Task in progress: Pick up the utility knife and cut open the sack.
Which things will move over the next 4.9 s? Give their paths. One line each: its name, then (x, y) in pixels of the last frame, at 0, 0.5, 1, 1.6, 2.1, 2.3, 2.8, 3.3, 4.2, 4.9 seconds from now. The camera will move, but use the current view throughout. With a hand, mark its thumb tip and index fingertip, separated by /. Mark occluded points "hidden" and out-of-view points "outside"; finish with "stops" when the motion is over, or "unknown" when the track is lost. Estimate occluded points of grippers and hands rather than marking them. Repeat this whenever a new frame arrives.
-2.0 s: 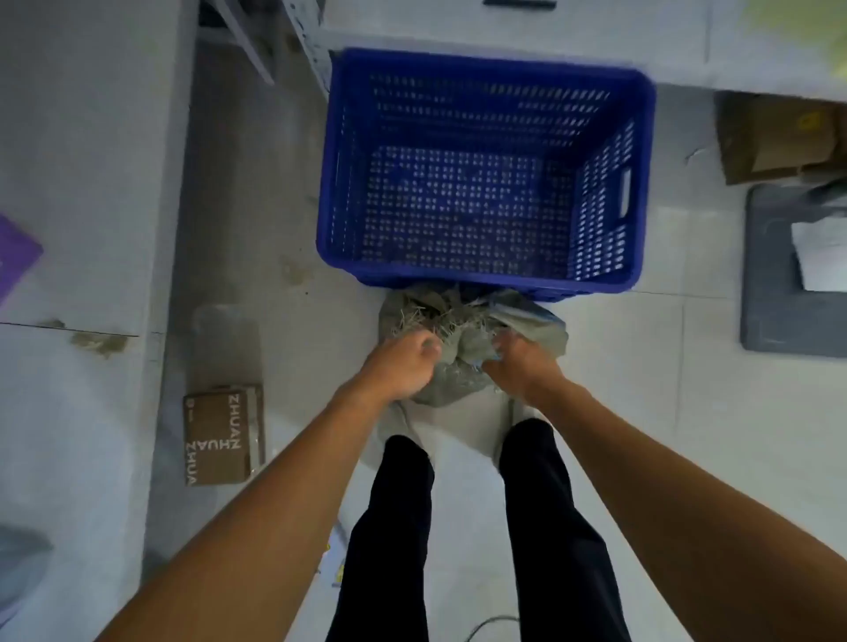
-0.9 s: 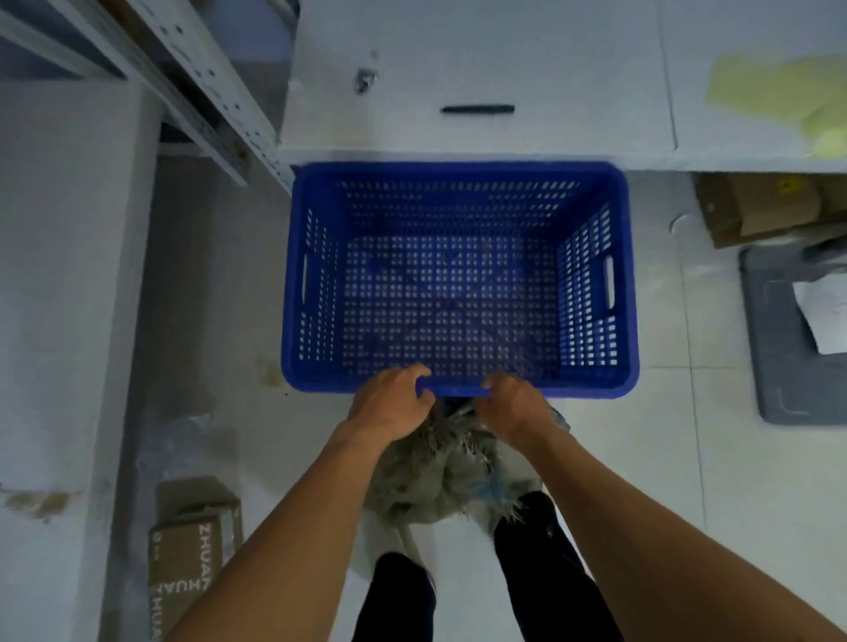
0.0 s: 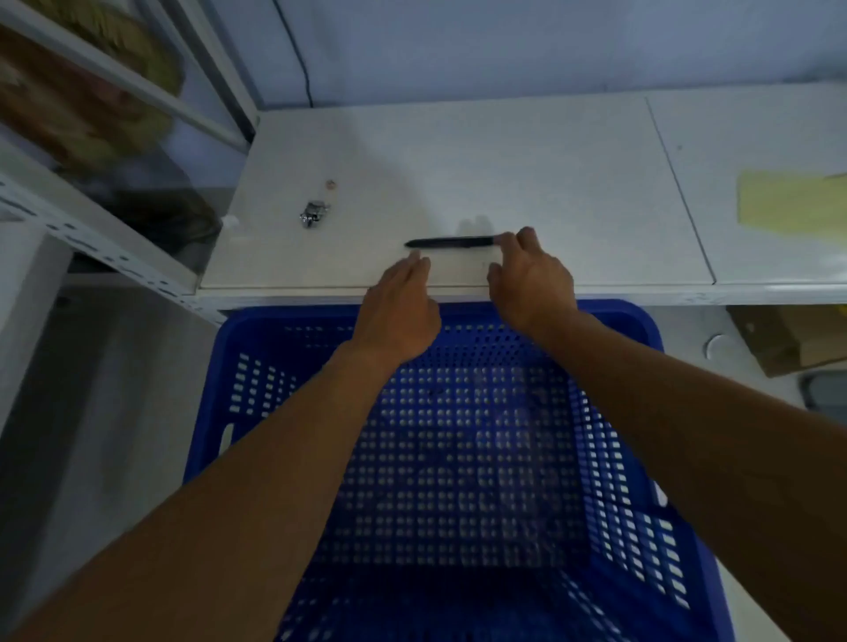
black utility knife: (457, 242) (454, 257) (484, 309) (432, 641) outside outside outside outside hidden hidden
left hand: (426, 296)/(419, 252) (436, 287)/(432, 245) (469, 317)/(468, 350) (399, 615)/(416, 635) outside outside outside outside unknown
right hand: (498, 260)/(501, 237) (485, 275)/(492, 261) (515, 329)/(526, 325) outside outside outside outside outside unknown

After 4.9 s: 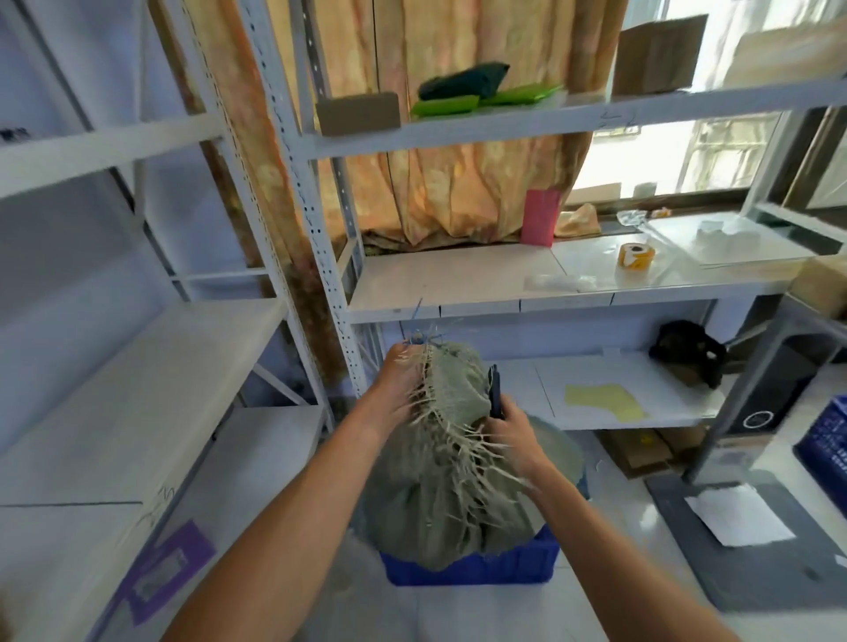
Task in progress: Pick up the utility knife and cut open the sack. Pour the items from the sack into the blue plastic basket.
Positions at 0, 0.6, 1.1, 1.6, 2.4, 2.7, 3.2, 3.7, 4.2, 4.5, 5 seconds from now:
black utility knife: (495, 394) (473, 399) (472, 416) (484, 423) (471, 401) (466, 397) (459, 410) (455, 408) (444, 395) (448, 391) (475, 425)
gray-green woven sack: (453, 470) (442, 488) (482, 499) (489, 521) (462, 492) (455, 498) (454, 499) (442, 498) (448, 496) (446, 502) (439, 501)
left hand: (440, 359)/(449, 361) (362, 373)/(382, 375) (352, 389)/(367, 364) (467, 454)/(436, 442) (454, 427)/(457, 423) (440, 409)/(450, 420) (431, 418)/(445, 434) (425, 403)/(439, 424) (432, 405)/(447, 419) (436, 405)/(450, 424) (447, 408)/(454, 425)
right hand: (475, 428)/(470, 407) (450, 423)/(453, 426) (470, 440)/(472, 445) (479, 445)/(478, 444) (445, 406)/(448, 412) (450, 405)/(451, 419) (463, 407)/(442, 420) (449, 414)/(441, 414) (451, 409)/(441, 427) (457, 407)/(445, 424) (467, 429)/(458, 428)

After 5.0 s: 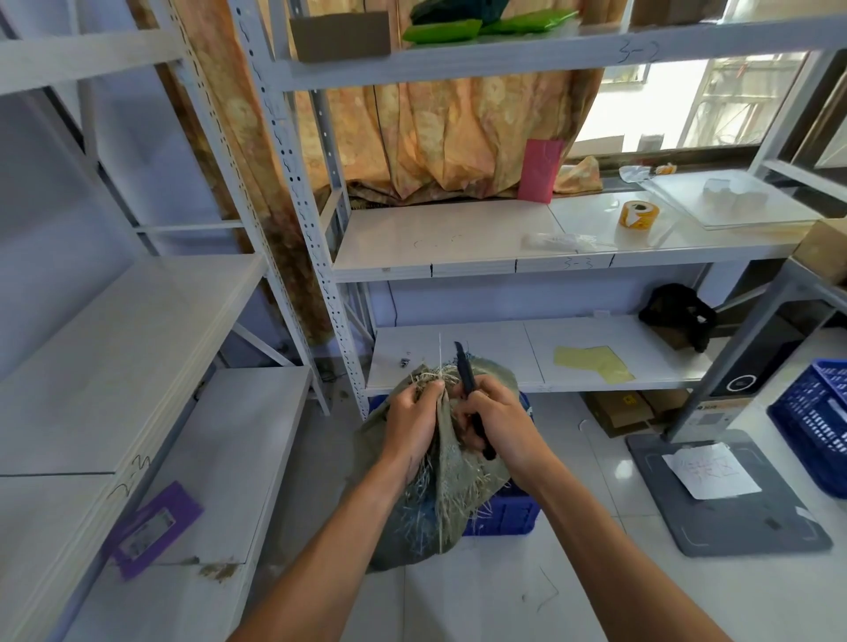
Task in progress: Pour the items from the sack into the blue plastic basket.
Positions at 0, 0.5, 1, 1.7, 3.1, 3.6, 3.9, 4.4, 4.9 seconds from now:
black utility knife: (472, 397) (469, 386) (464, 389) (467, 396) (489, 379) (492, 383) (514, 356) (470, 377) (472, 363)
gray-green woven sack: (430, 470) (437, 463) (437, 463) (441, 465) (446, 471) (451, 474) (456, 476) (449, 481) (454, 489)
left hand: (442, 378)/(449, 396) (444, 378)/(425, 371) (447, 378)/(445, 382) (452, 385)/(442, 383) (441, 391)/(447, 404) (443, 393)/(446, 411) (428, 409)/(429, 425) (436, 395)/(439, 409) (433, 397)/(450, 413)
right hand: (465, 402)/(454, 400) (460, 383)/(461, 379) (457, 381)/(463, 383) (457, 388)/(466, 394) (459, 382)/(476, 383) (466, 391)/(487, 393) (506, 352)/(517, 348) (475, 381)/(478, 378) (471, 375)/(468, 384)

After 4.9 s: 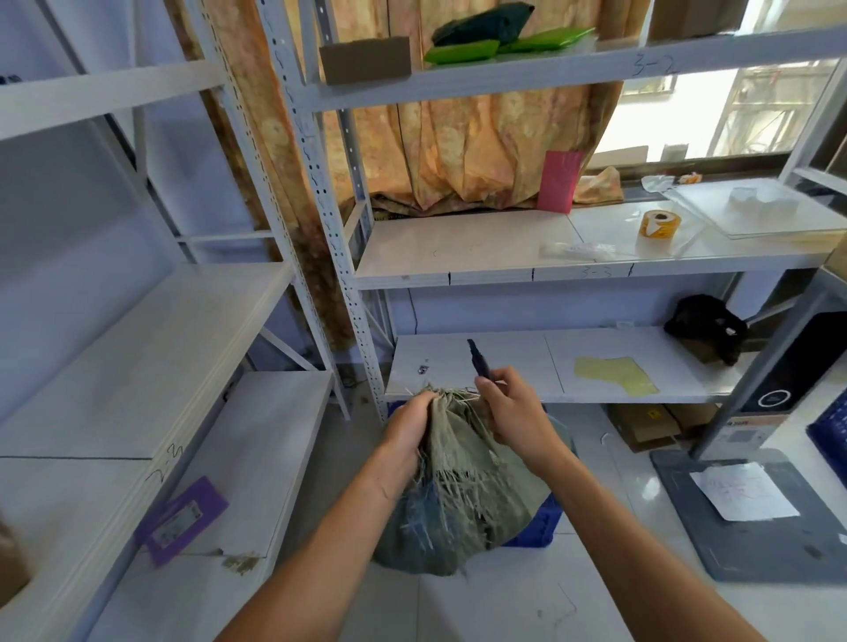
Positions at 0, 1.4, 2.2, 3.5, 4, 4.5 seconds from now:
black utility knife: (480, 363) (481, 401) (482, 432) (466, 409) (517, 392) (531, 401)
gray-green woven sack: (461, 483) (450, 494) (432, 496) (435, 499) (437, 482) (443, 477)
left hand: (443, 395)/(459, 411) (465, 420)/(463, 428) (441, 418)/(420, 426) (434, 396)/(448, 414) (407, 387)/(412, 402) (397, 414)/(396, 420)
right hand: (479, 374)/(476, 383) (467, 410)/(474, 415) (478, 441)/(473, 447) (451, 414)/(450, 413) (502, 395)/(497, 402) (516, 394)/(511, 394)

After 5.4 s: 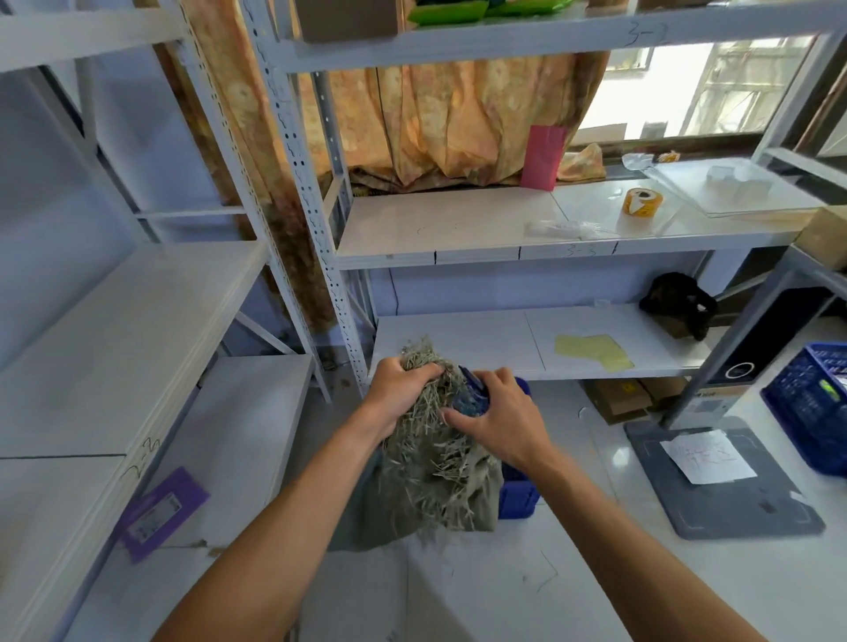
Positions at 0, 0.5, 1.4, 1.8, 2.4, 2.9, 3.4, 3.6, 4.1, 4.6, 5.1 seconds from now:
black utility knife: (474, 383) (482, 422) (524, 350) (518, 318) (536, 299) (559, 302) (560, 293) (555, 296) (550, 338) (535, 339) (531, 326)
gray-green woven sack: (434, 461) (432, 474) (404, 485) (424, 460) (470, 445) (517, 450) (554, 426) (545, 404) (492, 336) (469, 293) (467, 309)
left hand: (443, 362)/(432, 364) (418, 354)/(388, 364) (342, 410)/(334, 407) (346, 388)/(342, 388) (444, 370)/(428, 339) (551, 342)/(522, 324) (535, 320)/(530, 324) (498, 308)/(502, 316) (493, 223)/(484, 242) (467, 185)/(471, 190) (418, 222)/(419, 228)
right hand: (439, 409)/(470, 375) (485, 437)/(491, 439) (521, 367)/(491, 362) (505, 327)/(510, 323) (522, 307)/(500, 304) (539, 308)/(530, 312) (543, 311)/(546, 311) (533, 303)/(535, 300) (545, 346)/(545, 344) (529, 347)/(536, 333) (538, 333)/(534, 334)

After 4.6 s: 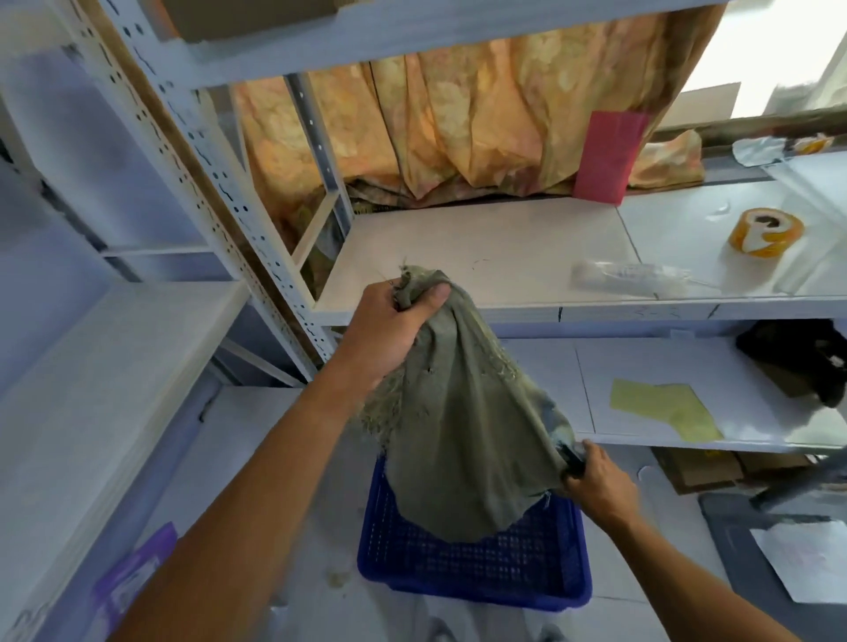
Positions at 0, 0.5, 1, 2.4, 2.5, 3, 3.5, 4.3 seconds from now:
black utility knife: (572, 459) (569, 430) (569, 431) (536, 428) (534, 424) (490, 430) (518, 454) (509, 429)
gray-green woven sack: (463, 421) (466, 428) (470, 459) (477, 477) (482, 481) (477, 498) (468, 493) (453, 456)
left hand: (445, 285)/(450, 296) (387, 311)/(388, 322) (351, 423)/(353, 435) (365, 481)/(365, 487) (369, 484)/(369, 484) (488, 469)/(481, 432) (465, 438)/(464, 442) (433, 381)/(444, 383)
right hand: (562, 474)/(575, 446) (578, 444)/(572, 444) (569, 436)/(572, 434) (538, 434)/(536, 429) (539, 437)/(536, 434) (501, 441)/(497, 434) (508, 468)/(505, 430) (502, 429)/(505, 428)

